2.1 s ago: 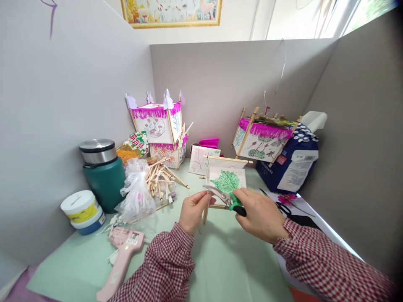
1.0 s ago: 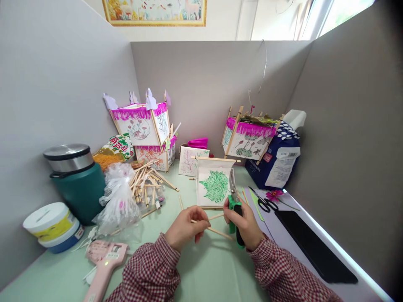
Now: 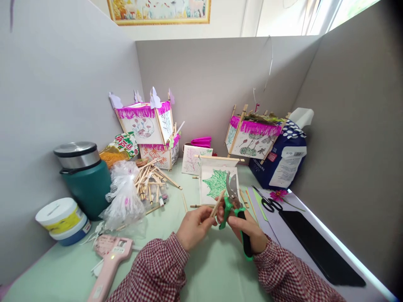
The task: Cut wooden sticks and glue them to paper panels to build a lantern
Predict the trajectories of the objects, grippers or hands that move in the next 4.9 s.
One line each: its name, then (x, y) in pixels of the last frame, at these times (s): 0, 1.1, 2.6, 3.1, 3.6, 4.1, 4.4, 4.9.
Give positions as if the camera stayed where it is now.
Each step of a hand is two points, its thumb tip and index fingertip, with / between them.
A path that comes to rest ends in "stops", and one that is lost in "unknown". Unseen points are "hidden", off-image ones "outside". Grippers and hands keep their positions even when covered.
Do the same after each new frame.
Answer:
green-handled pruning shears: (235, 209) (225, 214) (233, 212) (229, 214) (228, 215) (233, 222) (229, 240) (245, 233)
pair of thin wooden sticks: (216, 208) (203, 206) (204, 210) (203, 217) (203, 217) (200, 216) (198, 217) (196, 221)
left hand: (217, 219)/(221, 217) (208, 203)/(213, 201) (207, 201)/(211, 209) (208, 202)/(211, 212) (208, 201)/(211, 211) (202, 198)/(207, 206) (201, 197)/(206, 203) (196, 194)/(202, 194)
right hand: (231, 217)/(221, 201) (220, 225)/(214, 201) (237, 223)/(228, 203) (237, 225)/(227, 208) (236, 224)/(224, 203) (232, 237)/(228, 214) (225, 248)/(225, 223) (198, 225)/(201, 235)

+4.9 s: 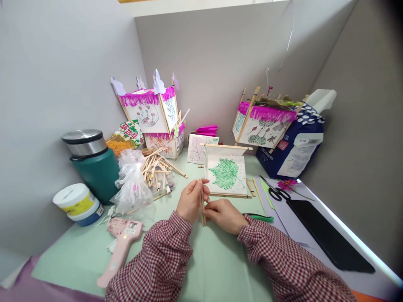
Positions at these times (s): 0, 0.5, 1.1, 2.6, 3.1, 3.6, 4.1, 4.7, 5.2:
pair of thin wooden sticks: (203, 207) (204, 213) (202, 207) (208, 203) (208, 199) (210, 200) stops
left hand: (203, 181)/(209, 182) (203, 190)/(207, 187) (202, 183)/(205, 180) (213, 188)/(221, 188) (208, 185)/(215, 187) (210, 188)/(217, 188) (211, 187)/(218, 188) (215, 189)/(222, 186) (213, 189)/(219, 185)
right hand: (204, 211)/(207, 221) (203, 214)/(207, 227) (202, 218)/(206, 224) (207, 214)/(208, 217) (207, 211)/(209, 211) (209, 210)/(207, 208) (210, 212)/(207, 214) (210, 210)/(211, 220) (210, 214)/(207, 218)

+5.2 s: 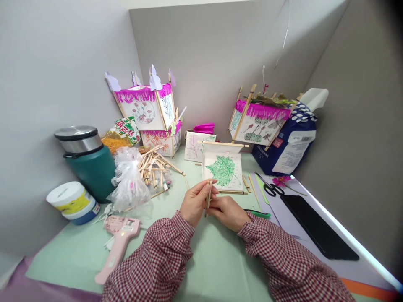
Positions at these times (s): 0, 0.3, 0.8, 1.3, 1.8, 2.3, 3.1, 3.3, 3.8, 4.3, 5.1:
green-handled pruning shears: (254, 213) (254, 213) (254, 213) (240, 218) (263, 196) (254, 203) (234, 191) (235, 191) (234, 191) (245, 186) (240, 194)
left hand: (210, 185)/(216, 181) (211, 185)/(217, 182) (211, 185)/(217, 182) (211, 185)/(218, 184) (210, 185)/(217, 184) (211, 184)/(218, 184) (212, 186)/(217, 192) (212, 186)/(216, 193) (211, 185)/(216, 194) (212, 185)/(219, 189) (214, 186)/(218, 193)
right hand: (208, 209)/(204, 214) (208, 209)/(204, 213) (208, 210)/(208, 215) (230, 229)/(229, 203) (260, 201)/(246, 191) (256, 214)/(242, 192) (244, 200)/(233, 183) (245, 200)/(235, 184) (245, 199)/(236, 186) (253, 197)/(247, 186) (250, 203)/(246, 196)

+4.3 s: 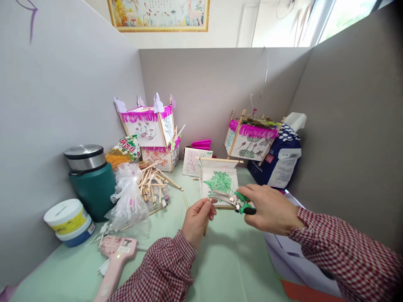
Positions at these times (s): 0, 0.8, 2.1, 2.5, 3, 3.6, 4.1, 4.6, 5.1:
green-handled pruning shears: (239, 202) (235, 210) (236, 211) (236, 212) (239, 205) (236, 214) (234, 215) (222, 209) (227, 211)
pair of thin wooden sticks: (207, 220) (206, 221) (207, 222) (207, 222) (206, 220) (207, 222) (206, 222) (195, 217) (196, 212)
left hand: (210, 201)/(217, 204) (212, 201)/(217, 208) (213, 203)/(217, 210) (213, 203)/(218, 210) (210, 201)/(217, 205) (213, 203)/(215, 205) (213, 203)/(207, 203) (203, 196)/(201, 198) (207, 198)/(205, 199)
right hand: (249, 212)/(243, 202) (246, 219)/(243, 211) (247, 222)/(245, 213) (247, 223)/(245, 215) (248, 218)/(245, 211) (248, 224)/(246, 216) (245, 227)/(244, 218) (229, 221)/(226, 212) (231, 224)/(228, 216)

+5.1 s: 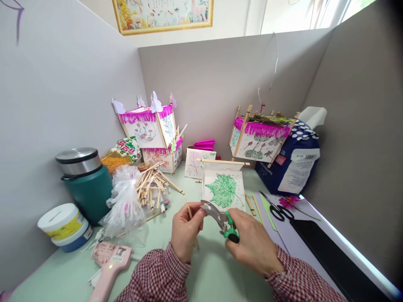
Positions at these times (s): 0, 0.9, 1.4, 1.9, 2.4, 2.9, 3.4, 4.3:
pair of thin wooden sticks: (193, 222) (192, 215) stops

